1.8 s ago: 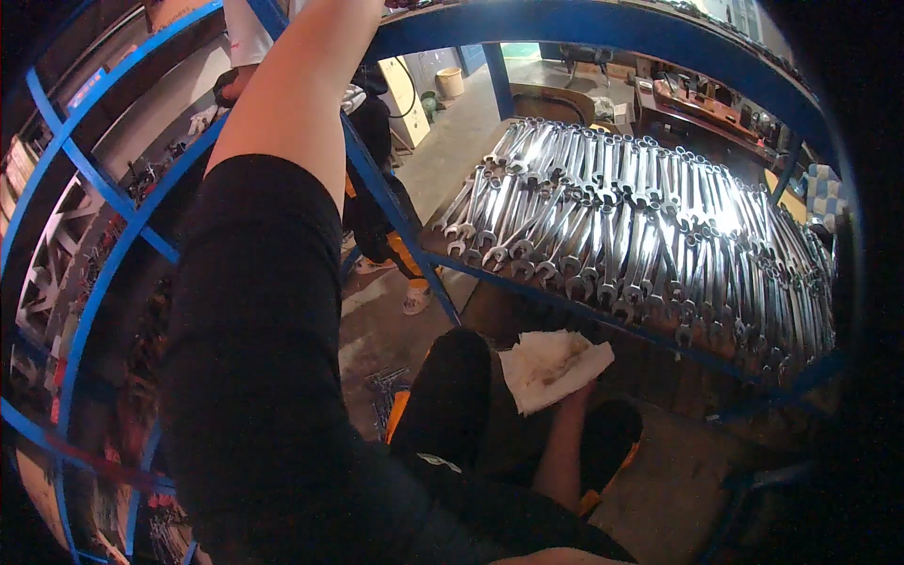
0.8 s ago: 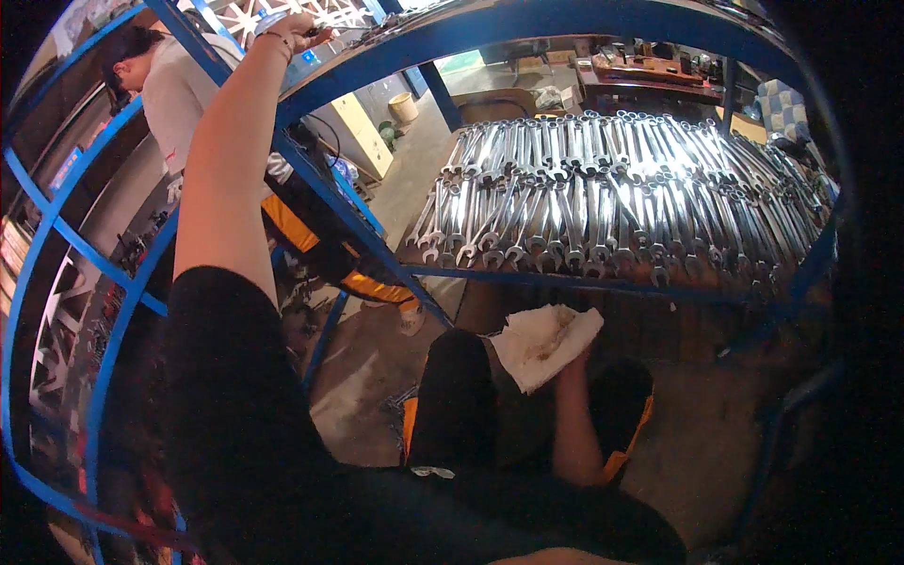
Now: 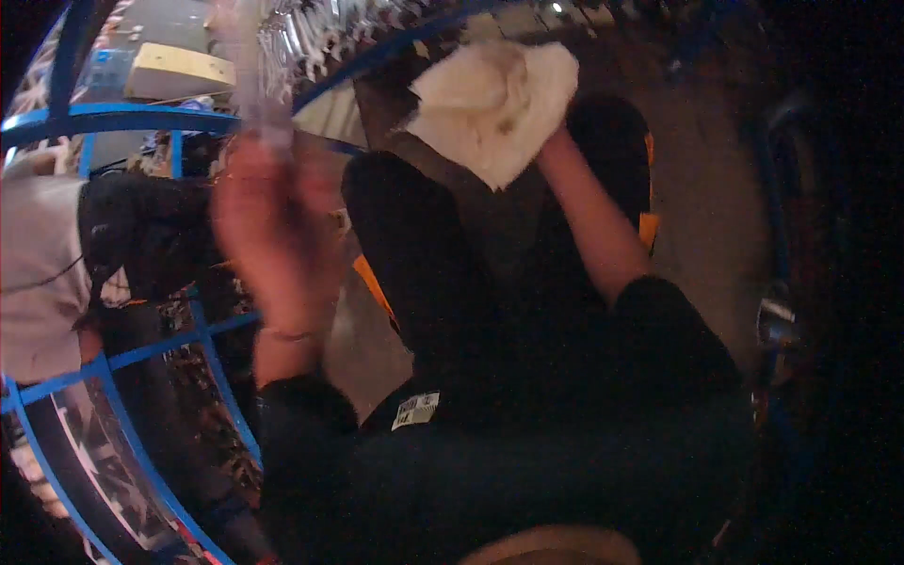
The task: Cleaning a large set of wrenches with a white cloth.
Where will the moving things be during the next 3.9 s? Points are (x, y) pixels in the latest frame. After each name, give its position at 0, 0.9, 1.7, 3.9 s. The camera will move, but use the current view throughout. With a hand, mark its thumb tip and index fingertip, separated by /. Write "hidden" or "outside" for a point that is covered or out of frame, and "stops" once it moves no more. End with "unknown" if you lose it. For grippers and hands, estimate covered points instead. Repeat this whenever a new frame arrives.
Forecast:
white cloth: (494, 106) (524, 108) (569, 115) (539, 118)
chrome combination wrench: (271, 92) (532, 101) (563, 124) (542, 121)
chrome combination wrench: (251, 85) (478, 94) (390, 79) (358, 20)
left hand: (254, 141)/(278, 132) (471, 134)/(477, 129) (358, 139)/(358, 124) (100, 321)/(33, 254)
right hand: (522, 66)/(495, 55) (567, 66)/(546, 72) (605, 76)/(590, 79) (569, 77)/(560, 92)

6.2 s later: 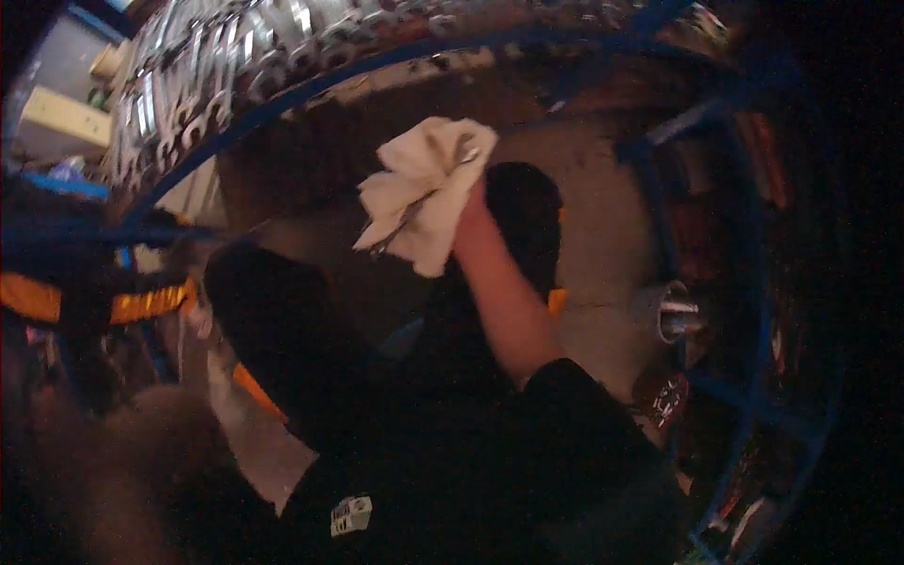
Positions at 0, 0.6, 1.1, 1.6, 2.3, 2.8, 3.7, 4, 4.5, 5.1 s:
white cloth: (427, 188) (465, 175) (437, 166) (420, 178) (448, 167) (461, 167) (437, 181) (427, 178) (425, 184) (429, 168)
chrome combination wrench: (421, 201) (464, 178) (442, 162) (403, 188) (422, 178) (433, 178) (352, 175) (352, 171) (358, 178) (367, 173)
right hand: (474, 145)/(447, 143) (490, 133)/(481, 125) (452, 130)/(460, 117) (427, 133)/(419, 128) (471, 115)/(462, 113) (507, 110)/(498, 109) (441, 129)/(436, 131) (434, 133)/(433, 131) (444, 137)/(448, 121) (442, 145)/(452, 124)

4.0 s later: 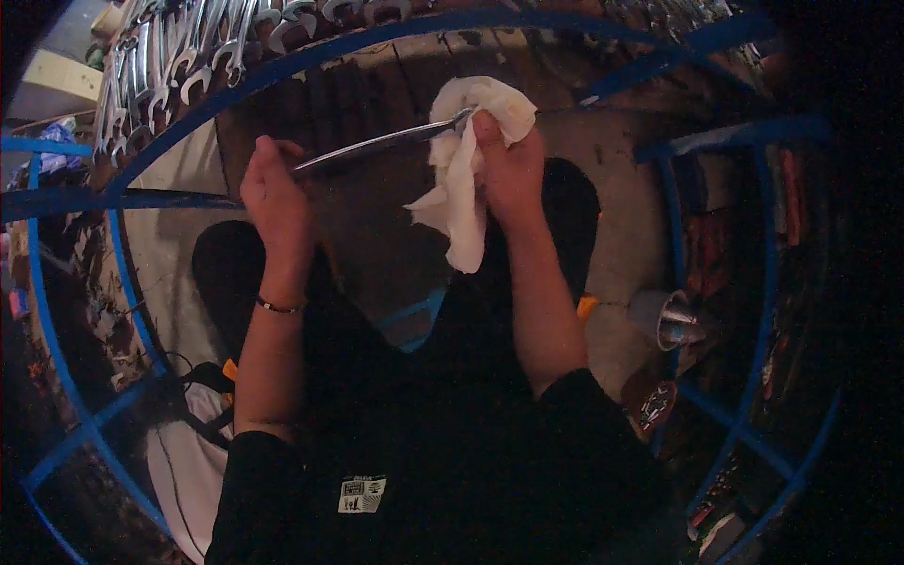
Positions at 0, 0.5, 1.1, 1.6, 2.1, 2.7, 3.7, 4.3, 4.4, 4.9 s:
white cloth: (465, 160) (460, 166) (469, 148) (463, 183) (449, 156) (481, 152) (406, 180) (435, 161) (436, 164) (457, 156)
chrome combination wrench: (379, 143) (385, 151) (395, 146) (380, 151) (373, 149) (342, 156) (401, 129) (436, 130) (439, 131) (435, 155)
left hand: (266, 138)/(300, 155) (291, 160)/(306, 154) (330, 162)/(320, 165) (292, 157)/(279, 158) (311, 144)/(335, 140) (278, 136)/(303, 129) (365, 174)/(350, 152) (414, 196)/(412, 189) (412, 191)/(410, 183) (402, 185)/(403, 201)
right hand: (481, 110)/(475, 107) (489, 115)/(493, 97) (487, 125)/(499, 103) (480, 120)/(479, 104) (462, 132)/(466, 111) (530, 100)/(501, 94) (394, 156)/(407, 124) (435, 136)/(446, 113) (436, 135)/(446, 112) (477, 113)/(478, 100)

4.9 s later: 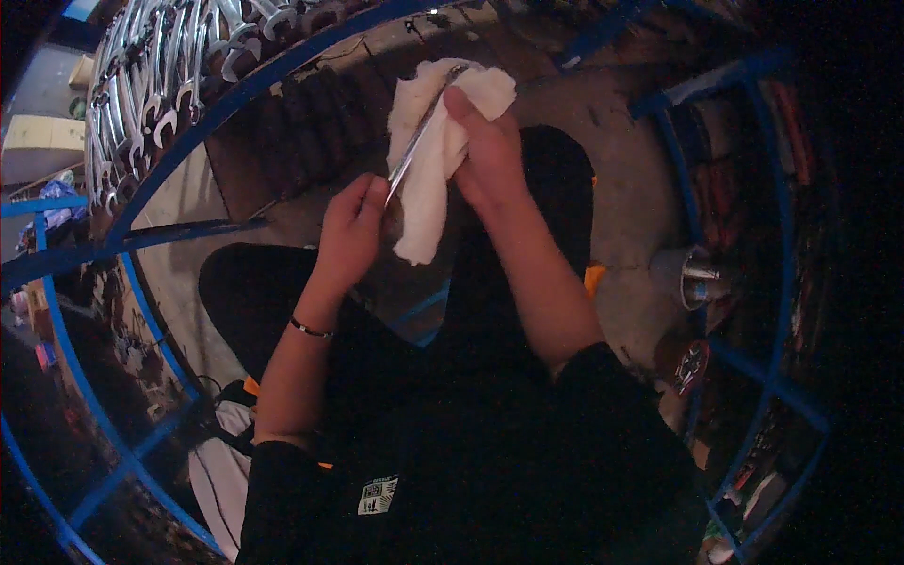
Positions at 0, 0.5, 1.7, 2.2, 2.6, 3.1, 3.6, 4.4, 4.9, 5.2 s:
white cloth: (435, 144) (411, 163) (451, 142) (460, 129) (452, 156) (451, 176) (458, 157) (450, 150) (426, 152) (438, 147)
chrome combination wrench: (412, 147) (395, 152) (405, 146) (416, 160) (402, 148) (395, 161) (409, 164) (234, 308) hidden hidden
left hand: (385, 183)/(390, 198) (382, 195)/(387, 236) (388, 185)/(379, 176) (411, 187)/(406, 173) (378, 178)/(372, 168) (387, 183)/(371, 182) (404, 194)/(393, 187) (219, 312)/(235, 293) (314, 321)/(317, 319) (338, 334)/(336, 329)
right hand: (446, 97)/(446, 82) (428, 107)/(431, 88) (460, 92)/(462, 78) (475, 66)/(462, 71) (452, 94)/(457, 88) (431, 117)/(445, 113) (486, 87)/(487, 85) (473, 72)/(451, 80) (431, 77)/(423, 87) (444, 71)/(437, 80)

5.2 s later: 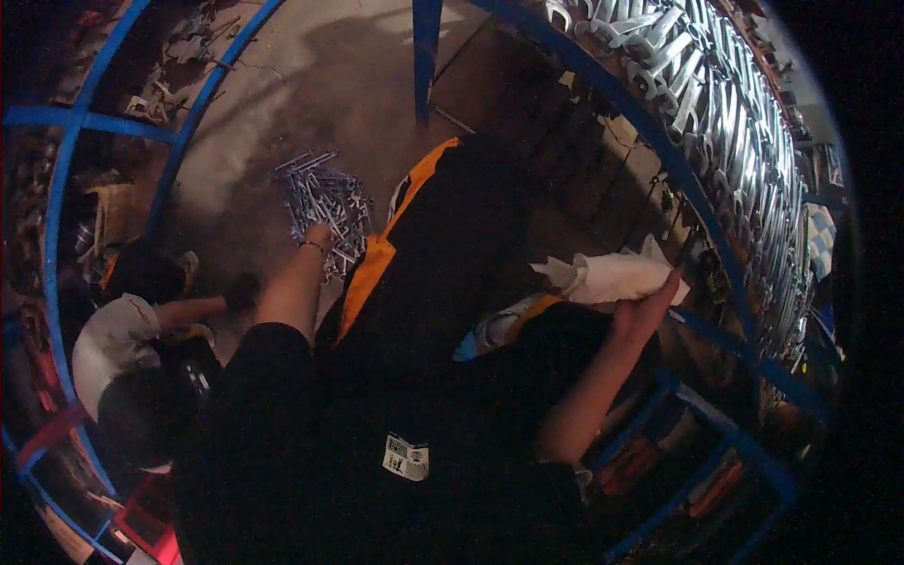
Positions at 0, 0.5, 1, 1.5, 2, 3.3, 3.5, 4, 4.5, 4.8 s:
white cloth: (612, 277) (643, 276) (634, 247) (631, 248) (643, 293) (616, 299) (586, 287) (615, 309) stops
small chrome wrench: hidden hidden hidden hidden hidden (602, 273) (585, 267) (602, 287) stops
left hand: (329, 241)/(331, 236) (343, 88)/(353, 87) unknown
right hand: (675, 267)/(657, 253) (677, 299)/(673, 275) (670, 293)/(665, 267) (669, 287)/(663, 257) (673, 320)/(677, 297) (672, 286)/(657, 271) (646, 276)/(637, 258) (670, 310)/(662, 286) (665, 313)/(658, 286) (673, 305)/(660, 274)

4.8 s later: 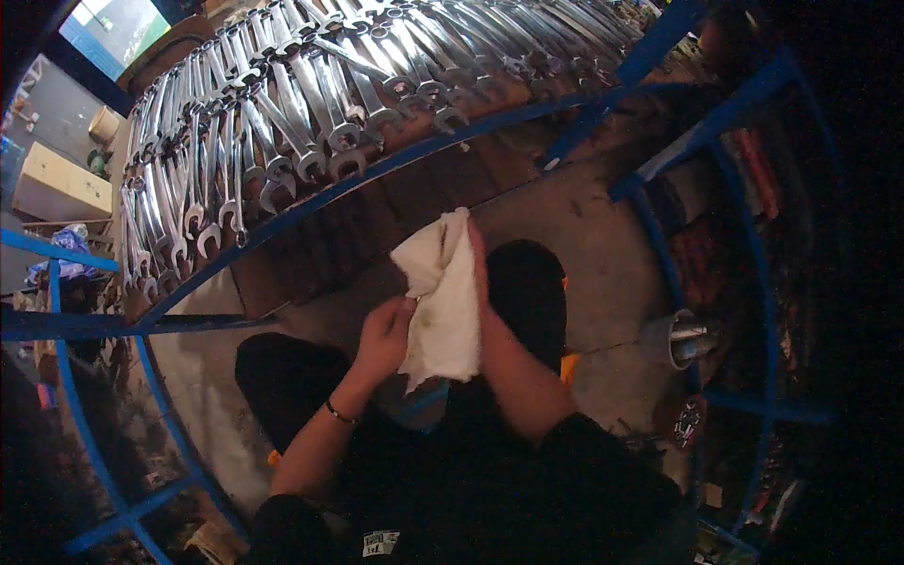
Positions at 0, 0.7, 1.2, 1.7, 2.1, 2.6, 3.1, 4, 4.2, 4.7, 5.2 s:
white cloth: (441, 297) (456, 290) (411, 328) (417, 336) (426, 344) (421, 347) (413, 334) (420, 327) (422, 321) (453, 280) (452, 284)
small chrome wrench: (415, 299) hidden hidden (374, 291) (375, 299) (365, 301) (365, 287) (359, 293) (363, 290) (416, 297) (436, 317)
left hand: (412, 301)/(416, 310) (385, 291)/(381, 290) (367, 289)/(360, 274) (369, 300)/(369, 286) (370, 302)/(367, 300) (363, 295)/(358, 293) (362, 291)/(351, 288) (332, 287)/(323, 291) (340, 288)/(334, 289) (396, 308)/(394, 306) (435, 333)/(427, 336)
right hand: (471, 224)/(444, 218) (460, 211)/(429, 231) (385, 264)/(371, 288) (386, 272)/(376, 300) (384, 282)/(381, 317) (376, 277)/(363, 307) (378, 268)/(371, 291) (387, 271)/(389, 295) (387, 267)/(395, 282) (455, 215)/(452, 228) (469, 220)/(460, 224)

